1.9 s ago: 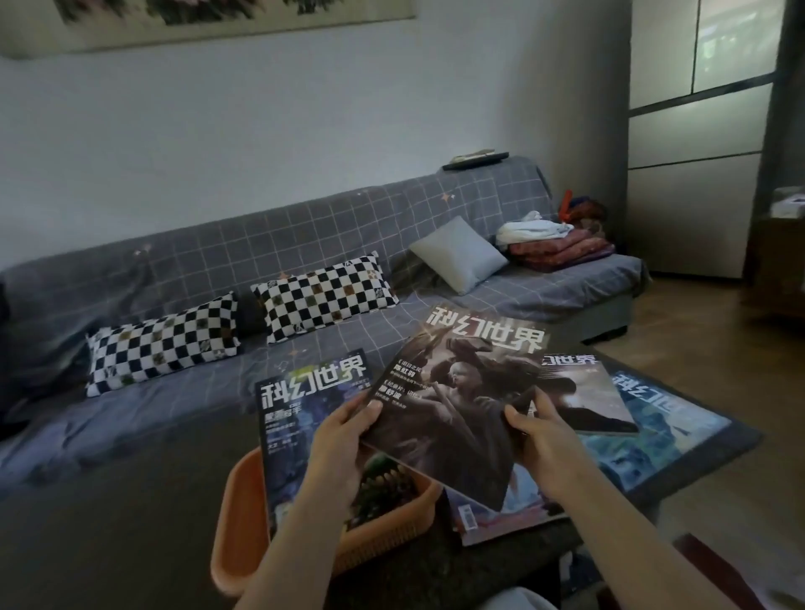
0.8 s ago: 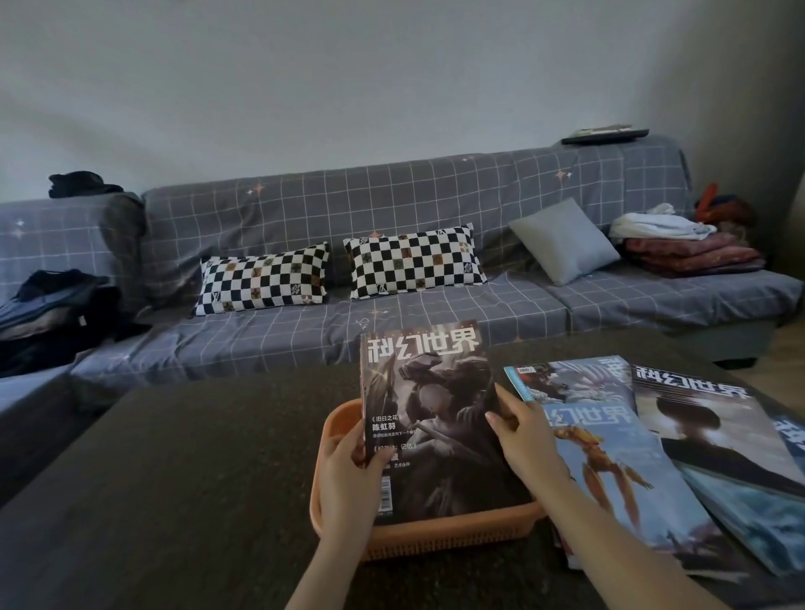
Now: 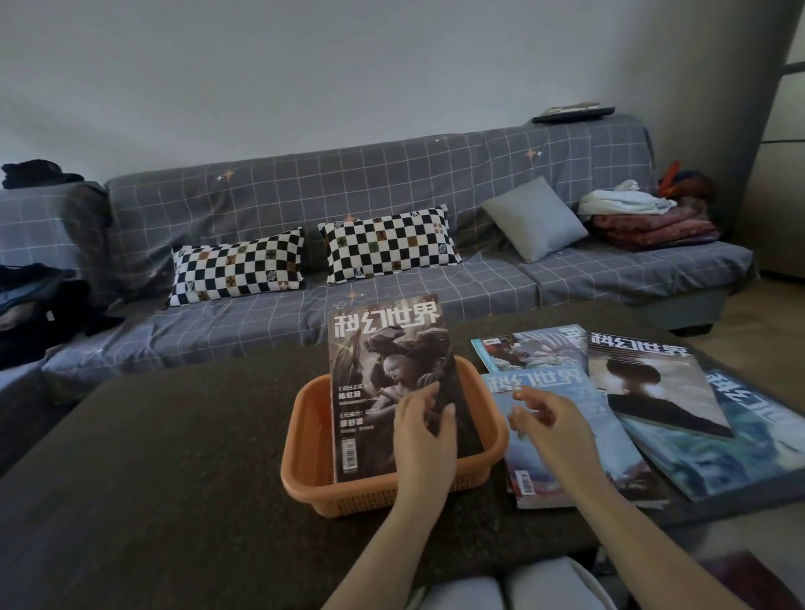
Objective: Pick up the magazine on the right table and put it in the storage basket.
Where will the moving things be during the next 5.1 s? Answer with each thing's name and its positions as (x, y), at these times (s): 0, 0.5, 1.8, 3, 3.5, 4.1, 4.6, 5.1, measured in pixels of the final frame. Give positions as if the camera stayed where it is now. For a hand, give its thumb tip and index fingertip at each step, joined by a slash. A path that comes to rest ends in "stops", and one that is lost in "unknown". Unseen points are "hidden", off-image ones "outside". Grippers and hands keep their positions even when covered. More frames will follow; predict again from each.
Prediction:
light blue magazine with orange robot cover: (566, 425) (561, 430) (634, 443) (386, 375) (399, 385) (391, 358) (387, 390) (387, 380)
left hand: (444, 405)/(432, 380) (564, 433)/(534, 413) (577, 445)/(531, 417) (344, 395)/(323, 370) (361, 382)/(350, 385) (351, 363)/(333, 338) (354, 389)/(329, 346) (355, 375)/(336, 347)
right hand: (511, 407)/(511, 389) (602, 443)/(623, 435) (711, 476)/(713, 457) (437, 390)/(443, 379) (419, 371)/(434, 360) (417, 344)/(419, 338) (412, 374)/(417, 343) (417, 362)/(416, 337)

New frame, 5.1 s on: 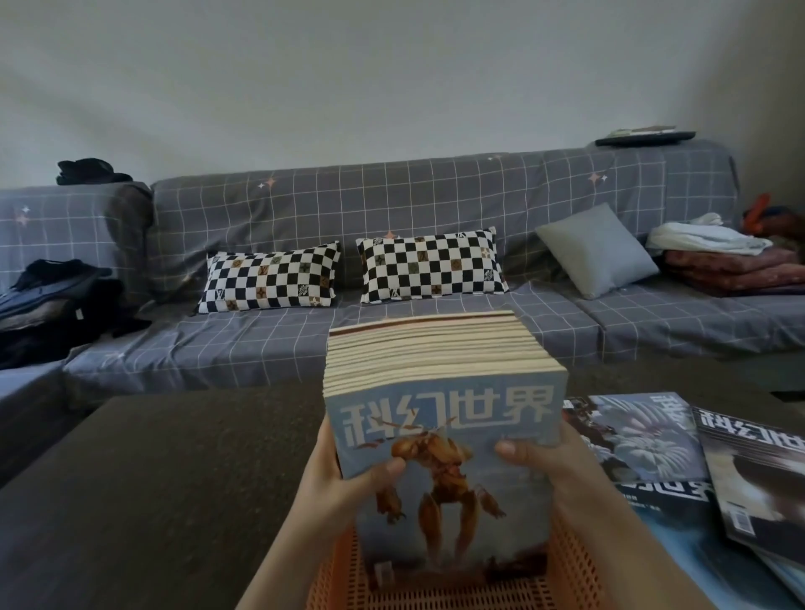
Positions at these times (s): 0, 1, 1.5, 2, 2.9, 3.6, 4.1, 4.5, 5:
light blue magazine with orange robot cover: (449, 484) (447, 465) stops
black magazine with blue glow cover: (686, 547) (686, 547) (686, 547) (686, 547) (686, 547) (681, 599) outside (743, 606) (515, 429)
left hand: (404, 473)/(375, 413) (411, 445)/(375, 402) (406, 443)/(365, 398) (383, 489)/(344, 471) (724, 576)/(713, 547) outside/(632, 589) outside outside (440, 516)/(440, 491)
right hand: (498, 469)/(486, 413) (471, 456)/(476, 414) (470, 448)/(485, 412) (495, 488)/(530, 440) outside/(767, 575) outside outside outside (631, 548)/(632, 510)

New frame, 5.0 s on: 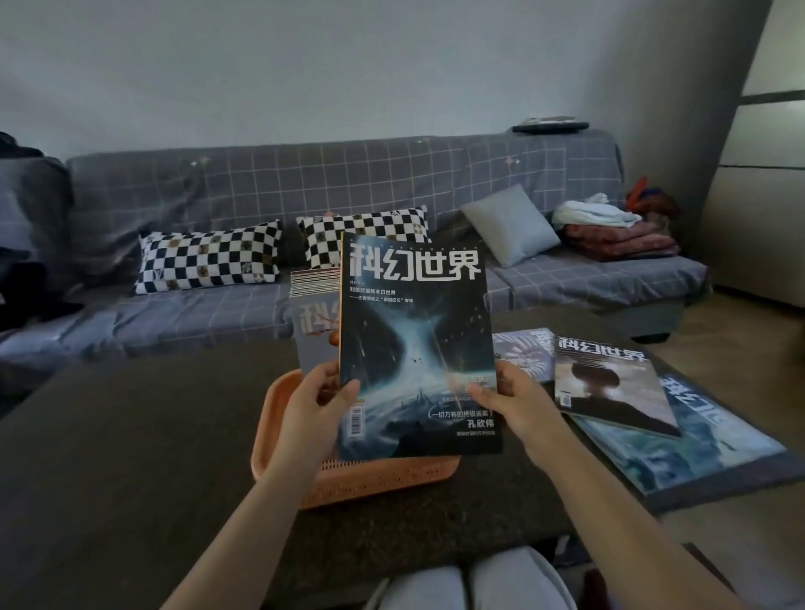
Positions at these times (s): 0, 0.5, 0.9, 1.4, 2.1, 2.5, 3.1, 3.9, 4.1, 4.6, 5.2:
black magazine with blue glow cover: (418, 346) (372, 372) (374, 377) (373, 376) (372, 376) (370, 374) (362, 373) stops
beige magazine with dark sphere cover: (608, 381) (608, 381) (608, 381) (608, 381) (608, 381) (608, 381) (608, 381) (611, 392) (605, 409) (550, 375) (402, 354)
left hand: (357, 383)/(356, 370) (331, 412)/(324, 415) (327, 411)/(317, 414) (319, 395)/(318, 392) (331, 404)/(321, 390) (325, 402)/(315, 397) (502, 395)/(507, 387) (579, 402)/(570, 398) (568, 419)/(557, 406) (487, 406)/(488, 396) (342, 395)/(332, 363)
right hand: (469, 389)/(472, 370) (410, 395)/(421, 373) (417, 391)/(418, 380) (407, 394)/(411, 363) (408, 392)/(410, 363) (420, 394)/(429, 350) (546, 411)/(551, 391) (648, 419)/(680, 419) (653, 440)/(683, 448) (601, 424)/(601, 413) (449, 387)/(453, 366)

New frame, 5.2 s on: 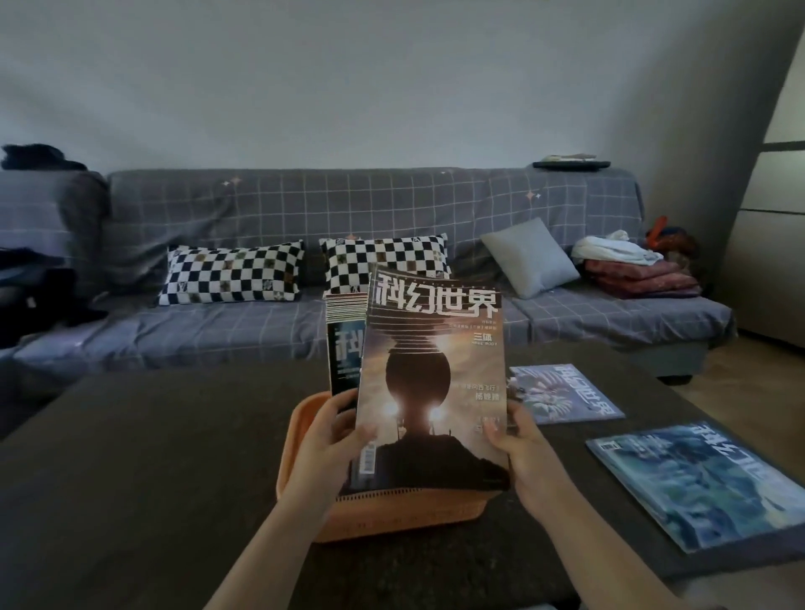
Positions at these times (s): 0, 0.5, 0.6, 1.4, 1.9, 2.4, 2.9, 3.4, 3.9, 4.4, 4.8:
beige magazine with dark sphere cover: (431, 384) (398, 396) (396, 396) (397, 404) (396, 405) (384, 390) stops
lavender magazine with white shell cover: (557, 394) (557, 394) (557, 394) (557, 394) (557, 394) (557, 394) (557, 394) (579, 378) (566, 394) (610, 359) (585, 337)
left hand: (375, 425)/(366, 390) (350, 435)/(343, 428) (351, 436)/(343, 430) (340, 428)/(344, 439) (347, 440)/(348, 451) (395, 422)/(388, 407) (554, 415)/(553, 409) (545, 391)/(532, 383) (550, 386)/(514, 367) (568, 337)/(553, 337) (518, 311)/(504, 320)
right hand: (482, 422)/(486, 400) (444, 424)/(450, 395) (443, 425)/(453, 388) (448, 419)/(449, 412) (443, 422)/(444, 412) (475, 437)/(481, 414) (609, 453)/(611, 436) (594, 406)/(607, 403) (585, 411)/(612, 405) (600, 388)/(619, 385) (604, 340)/(610, 342)

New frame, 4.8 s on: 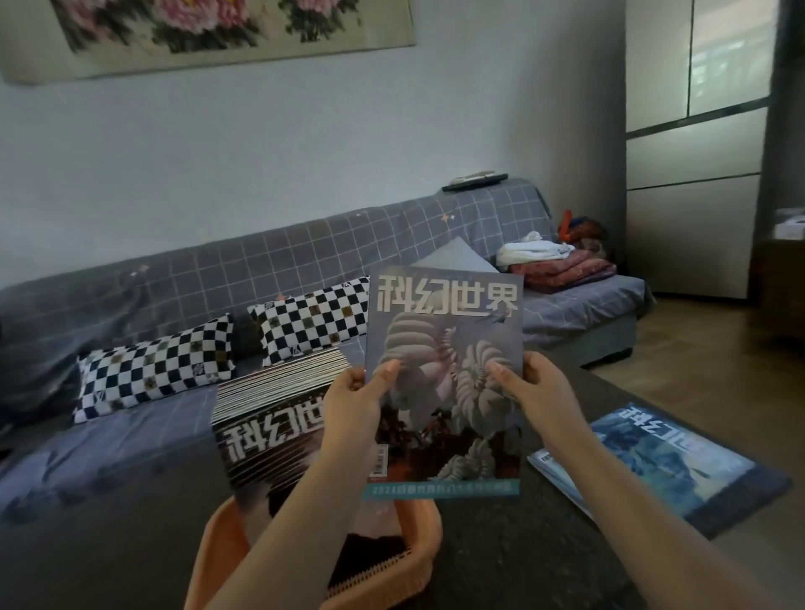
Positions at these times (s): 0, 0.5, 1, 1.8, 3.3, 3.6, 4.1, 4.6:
lavender magazine with white shell cover: (444, 381) (319, 446) (325, 490) (320, 491) (310, 489) stops
teal magazine with mountain cover: (654, 463) (654, 463) (654, 463) (654, 463) (654, 463) (654, 463) (641, 481) (628, 514)
left hand: (398, 360)/(389, 371) (243, 462)/(248, 464) (261, 514)/(252, 514) (249, 515)/(234, 509) (461, 470)/(457, 456) (548, 466)/(540, 454) (582, 467)/(546, 429) (577, 514)/(557, 505)
right hand: (490, 365)/(498, 364) (370, 415)/(372, 414) (370, 453)/(374, 445) (365, 460)/(376, 434) (501, 482)/(502, 456) (595, 494)/(593, 475) (636, 517)/(664, 498) (669, 566)/(708, 532)

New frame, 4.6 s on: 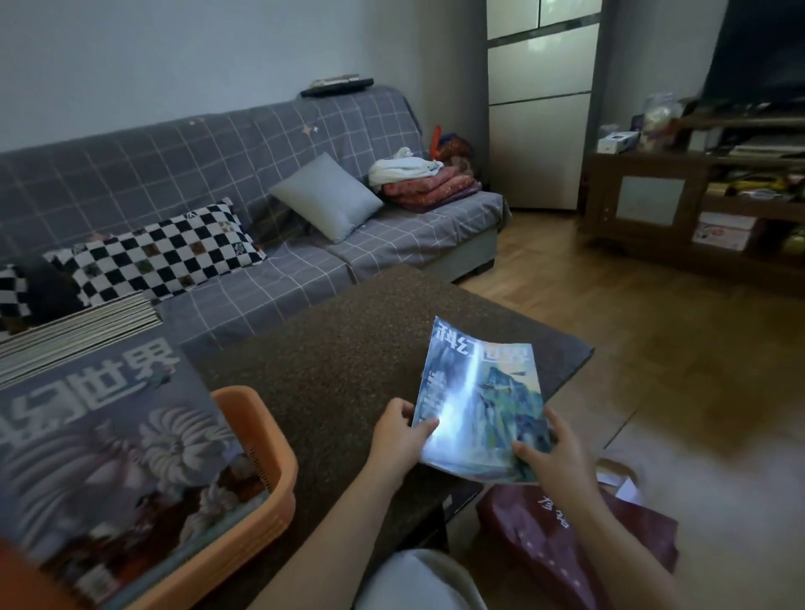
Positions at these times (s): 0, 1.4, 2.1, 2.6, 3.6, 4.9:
teal magazine with mountain cover: (481, 405) (171, 438) (186, 450) (182, 447) (191, 442) (350, 290)
stack of magazines: (76, 333) (76, 333) (76, 333) (76, 333) (83, 336) (299, 214)
orange plastic basket: (214, 535) (214, 535) (214, 535) (214, 535) (234, 540) (367, 354)
left hand: (436, 416)/(419, 413) (61, 553)/(29, 560) (36, 556)/(40, 542) (47, 550)/(56, 538) outside (298, 344)/(290, 350)
right hand: (508, 441)/(537, 405) (207, 448)/(216, 404) (215, 449)/(222, 390) (205, 454)/(217, 391) (262, 475)/(288, 453) (407, 303)/(412, 306)

